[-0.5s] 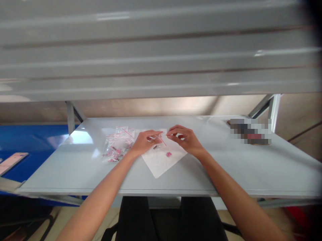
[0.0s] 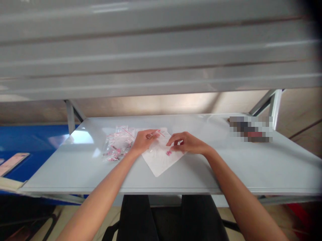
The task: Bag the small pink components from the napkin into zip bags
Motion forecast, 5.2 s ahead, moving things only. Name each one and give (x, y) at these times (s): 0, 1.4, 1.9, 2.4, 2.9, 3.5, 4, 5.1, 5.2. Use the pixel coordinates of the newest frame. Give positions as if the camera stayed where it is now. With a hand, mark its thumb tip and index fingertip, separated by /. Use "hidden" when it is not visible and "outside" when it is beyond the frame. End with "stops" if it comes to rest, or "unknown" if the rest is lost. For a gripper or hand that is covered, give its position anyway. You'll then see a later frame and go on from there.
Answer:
left hand: (159, 135)/(159, 132) (159, 134)/(157, 131) (162, 137)/(159, 134) (163, 139)/(161, 134) (159, 134)/(156, 132) (163, 140)/(161, 136) (160, 133)/(155, 132) (161, 135)/(158, 133) (162, 136)/(159, 134)
right hand: (171, 147)/(167, 145) (173, 154)/(171, 153) (170, 154)/(168, 153) (168, 139)/(166, 139) (167, 154)/(163, 154) (165, 137)/(162, 137) (168, 160)/(168, 158) (167, 155)/(168, 155) (167, 148)/(168, 149)

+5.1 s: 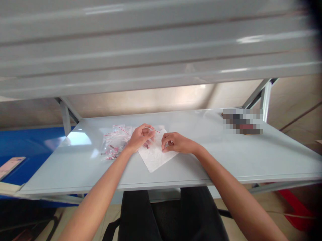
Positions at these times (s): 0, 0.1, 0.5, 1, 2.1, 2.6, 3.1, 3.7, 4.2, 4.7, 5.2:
small pink components: (164, 149) (163, 144) (163, 130) (159, 134) (150, 147) (151, 148) (149, 143) (148, 141) (149, 142) (151, 144) (151, 149)
right hand: (163, 151)/(163, 150) (163, 144)/(163, 145) (163, 134)/(161, 135) (160, 133)/(161, 134) (157, 133)/(158, 132) (157, 131)/(159, 135) (157, 130)/(159, 134) stops

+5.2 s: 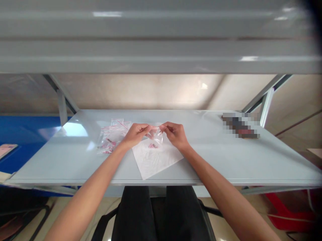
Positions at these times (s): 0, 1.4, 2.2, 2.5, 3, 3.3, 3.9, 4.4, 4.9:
small clear zip bag: (155, 137) (113, 115) hidden hidden hidden hidden hidden hidden hidden
small clear zip bag: hidden hidden (118, 134) (135, 131) (156, 124) (156, 128) (156, 126) (155, 124) (154, 129)
left hand: (155, 126)/(157, 131) (110, 117)/(112, 112) (114, 143)/(117, 143) (131, 133)/(134, 133) (159, 126)/(156, 127) (159, 128)/(158, 133) (156, 128)/(156, 132) (150, 120)/(148, 114) (150, 124)/(149, 119)
right hand: (161, 126)/(160, 133) (162, 136)/(157, 136) (162, 133)/(158, 133) (146, 127)/(147, 136) (156, 120)/(159, 126) (157, 125)/(159, 131) (160, 123)/(159, 122) (161, 121)/(158, 121) (162, 130)/(162, 126)

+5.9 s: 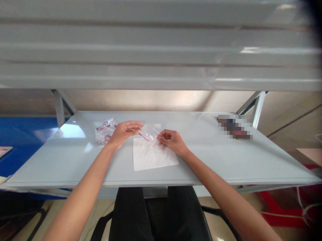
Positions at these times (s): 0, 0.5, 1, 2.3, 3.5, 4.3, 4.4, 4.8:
small clear zip bag: (149, 134) (150, 134) (151, 136) (155, 135) (182, 128) (184, 132) stops
small clear zip bag: hidden hidden hidden hidden hidden (117, 128) (131, 125) (149, 126)
left hand: (142, 132)/(142, 124) (144, 130)/(143, 126) (145, 131)/(144, 129) (150, 144)/(151, 132) (145, 139)/(147, 136) (116, 125)/(114, 126) (130, 120)/(128, 122) (148, 120)/(145, 121)
right hand: (157, 138)/(159, 139) (158, 141)/(159, 140) (157, 142)/(159, 142) (158, 142)/(159, 143) (183, 132)/(187, 126) (144, 127)/(143, 130) (140, 126)/(142, 131) (151, 121)/(153, 127)

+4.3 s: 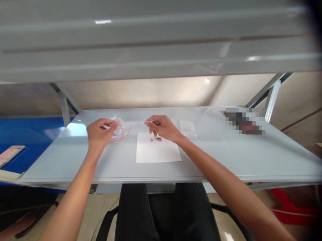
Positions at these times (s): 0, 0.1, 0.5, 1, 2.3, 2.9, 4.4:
small clear zip bag: (119, 125) (133, 122) (152, 122) (154, 125) (150, 118) (152, 130) (156, 131)
left hand: (119, 123)/(116, 124) (132, 117)/(130, 119) (150, 116)/(147, 117) (153, 126)/(152, 130) (146, 117)/(142, 112) (148, 130)/(146, 122) (190, 187)/(195, 184)
right hand: (146, 124)/(146, 127) (142, 123)/(145, 128) (154, 118)/(156, 123) (155, 122)/(157, 128) (158, 115)/(158, 121) (161, 131)/(162, 127) (162, 138)/(165, 140)

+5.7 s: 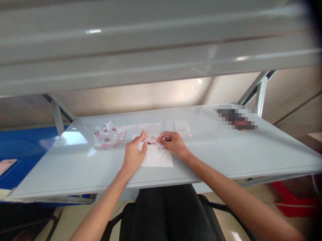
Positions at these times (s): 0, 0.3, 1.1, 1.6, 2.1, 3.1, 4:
white paper napkin: (153, 151) (153, 151) (153, 151) (153, 151) (153, 151) (150, 145) (154, 147)
small clear zip bag: (153, 133) (161, 123) (179, 127) (176, 127) (183, 127) stops
left hand: (147, 143)/(148, 130) (140, 140)/(144, 130) (147, 142)/(150, 143) (152, 146)/(153, 149) (143, 150)/(145, 141) (135, 143)/(137, 139) (133, 132)/(137, 132)
right hand: (156, 139)/(159, 141) (162, 132)/(165, 135) (188, 123)/(192, 116) (177, 132)/(173, 130) (164, 146)/(160, 146) (166, 137)/(162, 137) (160, 122)/(158, 122)

